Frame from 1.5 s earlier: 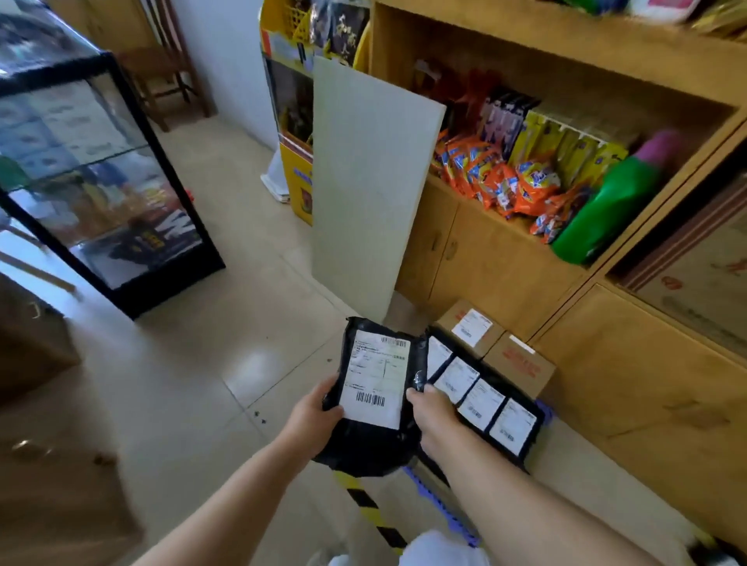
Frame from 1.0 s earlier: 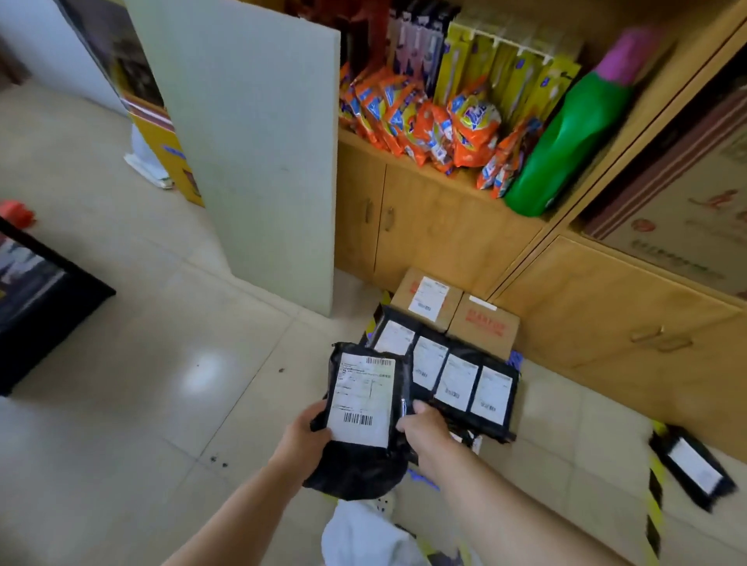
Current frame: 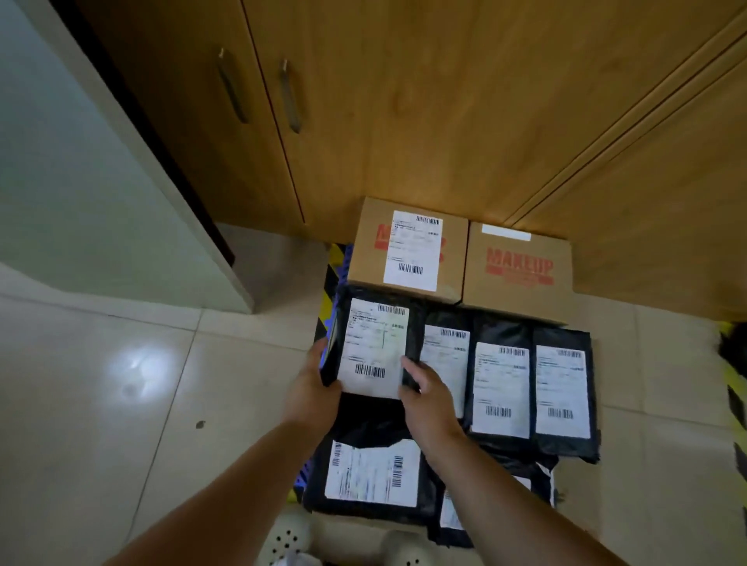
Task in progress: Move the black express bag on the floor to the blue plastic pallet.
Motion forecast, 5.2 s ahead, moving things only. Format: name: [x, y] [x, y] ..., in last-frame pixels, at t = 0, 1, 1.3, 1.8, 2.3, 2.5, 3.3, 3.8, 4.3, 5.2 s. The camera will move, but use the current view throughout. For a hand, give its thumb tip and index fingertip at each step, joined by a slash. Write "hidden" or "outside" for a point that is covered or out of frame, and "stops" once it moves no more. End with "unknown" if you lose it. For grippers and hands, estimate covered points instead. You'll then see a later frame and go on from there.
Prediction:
black express bag with green-tinged white label: [371, 364] [368, 349] [382, 360] stops
left hand: [333, 383]/[327, 337] [332, 370]/[340, 343] [322, 357]/[321, 316] [549, 384]/[509, 245] unknown
right hand: [404, 384]/[401, 354] [366, 370]/[379, 313] [414, 373]/[410, 308] outside unknown

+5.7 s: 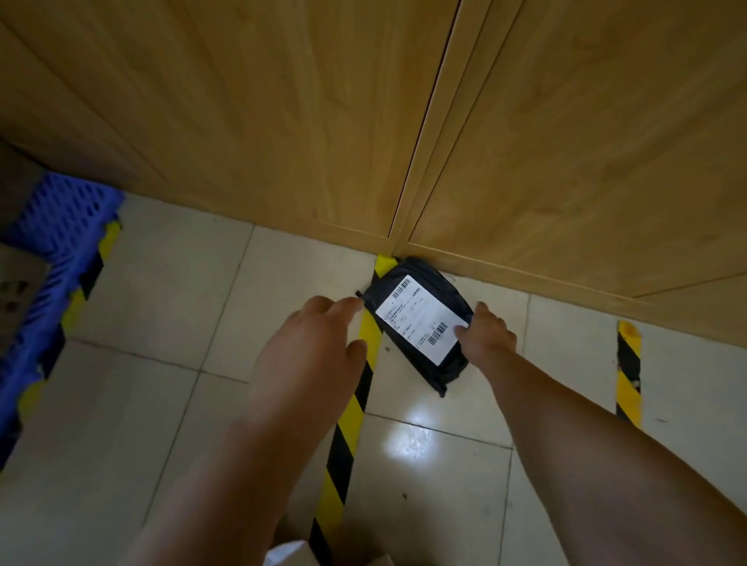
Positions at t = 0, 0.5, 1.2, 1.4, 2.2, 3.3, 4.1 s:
black express bag with white label: [420, 322] [400, 329] [277, 232] hidden hidden hidden hidden
left hand: [359, 322]/[360, 276] [350, 305]/[351, 267] [183, 316]/[155, 297] unknown
right hand: [459, 324]/[477, 310] [445, 325]/[440, 332] [414, 227]/[446, 307] unknown

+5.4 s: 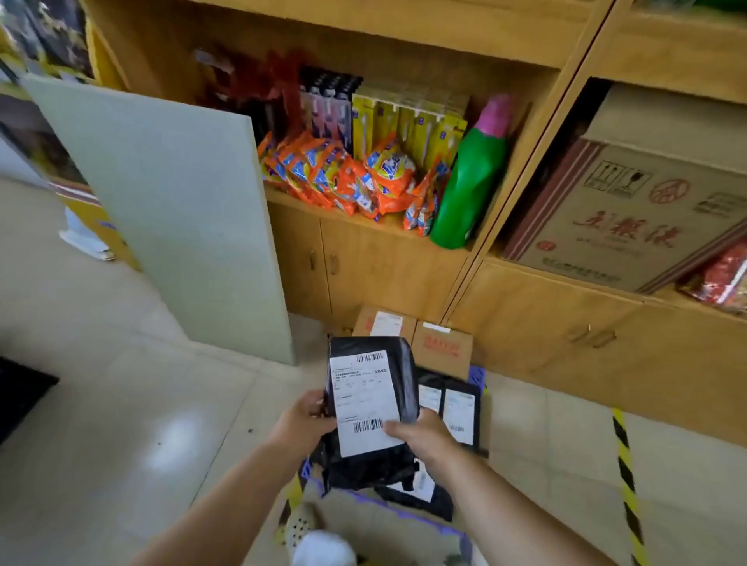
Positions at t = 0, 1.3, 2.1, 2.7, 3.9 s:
black express bag with white label: [370, 410] [395, 390] stops
left hand: [332, 430]/[344, 406] [346, 394]/[356, 365] [346, 397]/[357, 367] [386, 400]/[382, 370] [370, 497]/[379, 470]
right hand: [378, 424]/[386, 420] [400, 398]/[403, 399] [374, 387]/[386, 370] [428, 418]/[453, 405] [428, 470]/[434, 477]

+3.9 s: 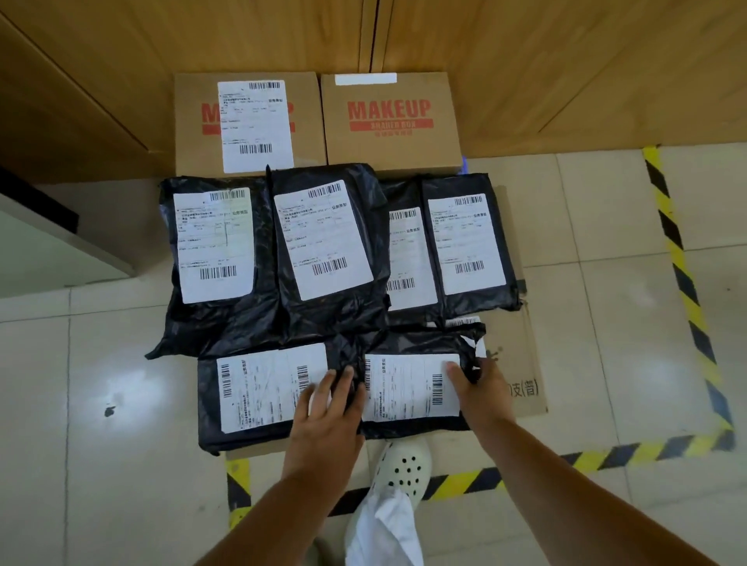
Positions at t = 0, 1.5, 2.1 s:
black express bag with white label: [417, 383] [420, 241] [406, 244]
left hand: [353, 454]/[353, 398] [348, 285]/[327, 234] [343, 289]/[329, 241]
right hand: [447, 362]/[461, 367] [382, 254]/[400, 204] [375, 247]/[382, 214]

